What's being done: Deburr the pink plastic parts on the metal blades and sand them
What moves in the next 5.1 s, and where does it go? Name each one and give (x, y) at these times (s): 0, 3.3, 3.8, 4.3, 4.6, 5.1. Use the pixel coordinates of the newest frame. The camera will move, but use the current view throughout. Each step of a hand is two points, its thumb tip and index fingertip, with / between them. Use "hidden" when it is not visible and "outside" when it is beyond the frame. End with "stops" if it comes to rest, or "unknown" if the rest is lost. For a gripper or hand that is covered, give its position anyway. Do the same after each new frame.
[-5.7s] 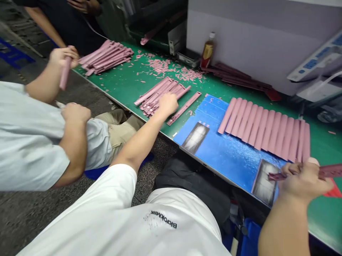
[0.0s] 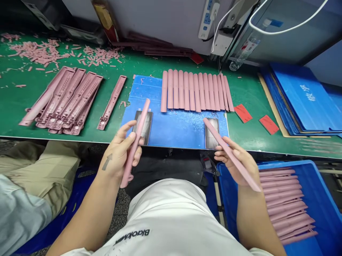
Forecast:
long pink plastic part: (231, 154) (264, 137) (268, 168) (264, 96) (236, 96) (233, 96)
long pink plastic part: (136, 143) hidden (76, 154) (145, 95) (158, 84) (157, 88)
right hand: (231, 149)/(222, 139) (226, 122)/(227, 137) (227, 140)/(223, 153) (249, 92)/(247, 92) (236, 99)/(232, 92) (235, 99)/(233, 101)

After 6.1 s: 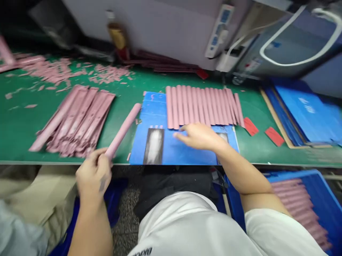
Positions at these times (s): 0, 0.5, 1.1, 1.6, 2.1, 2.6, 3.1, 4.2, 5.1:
long pink plastic part: (121, 134) (138, 137) (201, 139) (206, 124) (215, 120) (152, 119) (132, 127) stops
long pink plastic part: hidden hidden hidden hidden (96, 110) (102, 160) (172, 151) (274, 147) (262, 150)
left hand: (107, 154)/(113, 149) (125, 160)/(124, 155) (169, 166)/(174, 161) (103, 118)/(103, 118) (94, 119)/(97, 125) (103, 159)/(112, 155) unknown
right hand: (176, 135)/(183, 136) (242, 123)/(246, 128) (197, 136)/(194, 133) (203, 129)/(197, 128) (207, 118)/(201, 120) (138, 120)/(142, 116) (163, 158)/(159, 154) (263, 143)/(253, 147) (263, 147)/(253, 150)

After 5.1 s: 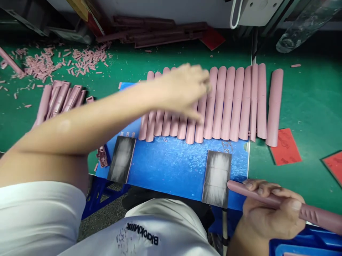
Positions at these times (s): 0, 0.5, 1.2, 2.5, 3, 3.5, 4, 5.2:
long pink plastic part: (294, 208) (295, 207) (303, 212) (320, 217) (334, 222) (330, 220) (319, 215) (339, 224)
long pink plastic part: (177, 103) (177, 103) (202, 100) (191, 99) (190, 100) (179, 94) (166, 101) hidden
left hand: (198, 119)/(207, 94) (168, 135)/(181, 125) (188, 142)/(196, 133) (197, 139)/(202, 131) (195, 138)/(195, 131) (177, 123)/(182, 121) (163, 136)/(173, 123) (174, 124)/(171, 101)
right hand: (299, 205)/(273, 196) (292, 200)/(274, 196) (296, 203)/(273, 197) (295, 203)/(272, 198) (294, 203)/(272, 199) (294, 203)/(271, 199) (294, 202)/(272, 197) (301, 205)/(271, 192)

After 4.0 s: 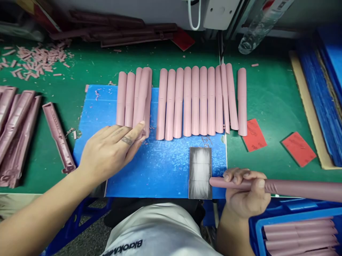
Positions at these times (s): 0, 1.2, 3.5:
long pink plastic part: (58, 137) (58, 137) outside
long pink plastic part: (278, 187) (291, 191) (213, 172)
left hand: (141, 138)/(150, 124) (154, 125)/(149, 102) (41, 152)/(40, 148)
right hand: (260, 180)/(245, 180) (265, 182)/(244, 176) (181, 180)/(210, 176)

